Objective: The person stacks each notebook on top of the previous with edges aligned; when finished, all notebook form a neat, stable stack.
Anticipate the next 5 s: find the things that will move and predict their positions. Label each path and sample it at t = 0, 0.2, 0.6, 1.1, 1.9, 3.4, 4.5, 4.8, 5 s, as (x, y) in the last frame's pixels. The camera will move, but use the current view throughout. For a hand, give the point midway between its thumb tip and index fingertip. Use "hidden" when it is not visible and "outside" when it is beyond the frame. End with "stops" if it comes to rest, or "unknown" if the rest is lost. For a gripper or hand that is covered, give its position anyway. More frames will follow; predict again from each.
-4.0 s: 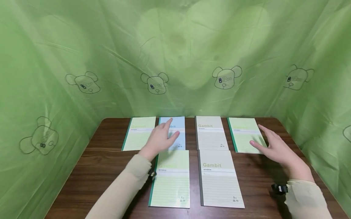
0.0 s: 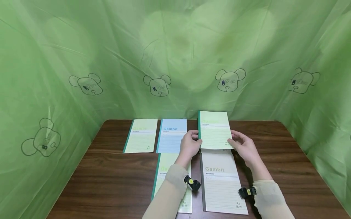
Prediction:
left hand: (200, 136) (199, 137) (200, 139) (200, 142) (199, 142) (199, 137) (200, 167) (202, 170) (202, 171)
right hand: (230, 135) (228, 136) (228, 140) (228, 143) (228, 144) (233, 141) (241, 171) (235, 172) (236, 171)

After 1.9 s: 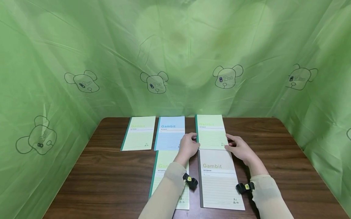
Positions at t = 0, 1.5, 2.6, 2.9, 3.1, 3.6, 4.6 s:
gray notebook: (219, 178) (219, 178) (219, 178) (219, 179) (219, 179) (219, 179) (213, 156)
left hand: (197, 139) (196, 135) (197, 164) (199, 167) (200, 168) (201, 164) (194, 146)
right hand: (226, 141) (231, 138) (238, 168) (232, 168) (233, 168) (234, 168) (228, 149)

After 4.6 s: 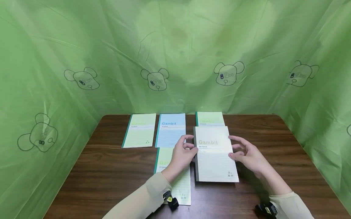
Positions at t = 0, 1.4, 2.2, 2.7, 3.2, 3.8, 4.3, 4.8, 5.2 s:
gray notebook: (214, 153) (214, 120) (214, 125) stops
left hand: (195, 143) (196, 120) (197, 125) (196, 128) (196, 128) (196, 128) (198, 128) (192, 131) (180, 130)
right hand: (229, 146) (229, 118) (227, 126) (226, 128) (226, 130) (226, 130) (226, 130) (224, 124) (212, 130)

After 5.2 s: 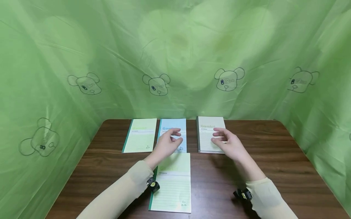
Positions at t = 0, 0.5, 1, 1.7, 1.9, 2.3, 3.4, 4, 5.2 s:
light green notebook: (172, 181) (172, 181) (172, 181) (174, 177) (177, 176) (179, 166) (197, 135) (206, 129) (214, 130)
left hand: (181, 135) (166, 143) (157, 159) (157, 167) (159, 166) (162, 156) (179, 126) (189, 123) (199, 130)
right hand: (212, 135) (203, 154) (193, 168) (190, 169) (192, 169) (194, 162) (213, 129) (220, 124) (227, 130)

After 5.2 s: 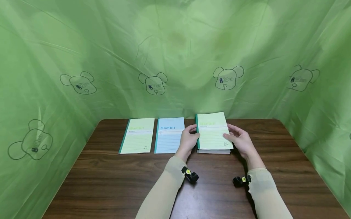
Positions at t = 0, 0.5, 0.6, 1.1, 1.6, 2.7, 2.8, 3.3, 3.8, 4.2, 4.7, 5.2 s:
light green notebook: (213, 131) (214, 133) (214, 133) (215, 134) (216, 134) (207, 137) stops
left hand: (198, 129) (197, 131) (197, 132) (196, 132) (196, 131) (193, 129) (189, 127) (164, 121) (157, 123) (152, 127) (152, 133) (155, 135)
right hand: (225, 129) (226, 132) (225, 133) (226, 134) (225, 136) (224, 133) (222, 131) (208, 133) (195, 134) (183, 134) (179, 137) (179, 138)

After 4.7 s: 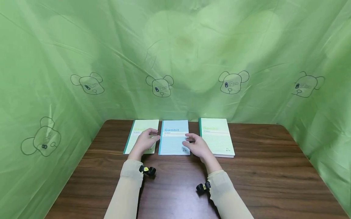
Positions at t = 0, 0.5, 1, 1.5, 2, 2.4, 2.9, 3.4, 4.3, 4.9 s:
light blue notebook: (174, 137) (175, 137) (175, 137) (171, 134) (172, 129) (173, 126) (178, 125) (185, 125) (211, 125) (219, 132)
left hand: (156, 135) (160, 136) (162, 137) (156, 133) (157, 129) (157, 127) (163, 126) (169, 127) (194, 129) (204, 135)
right hand: (183, 139) (183, 140) (184, 139) (183, 137) (185, 134) (187, 132) (192, 130) (199, 129) (225, 129) (234, 137)

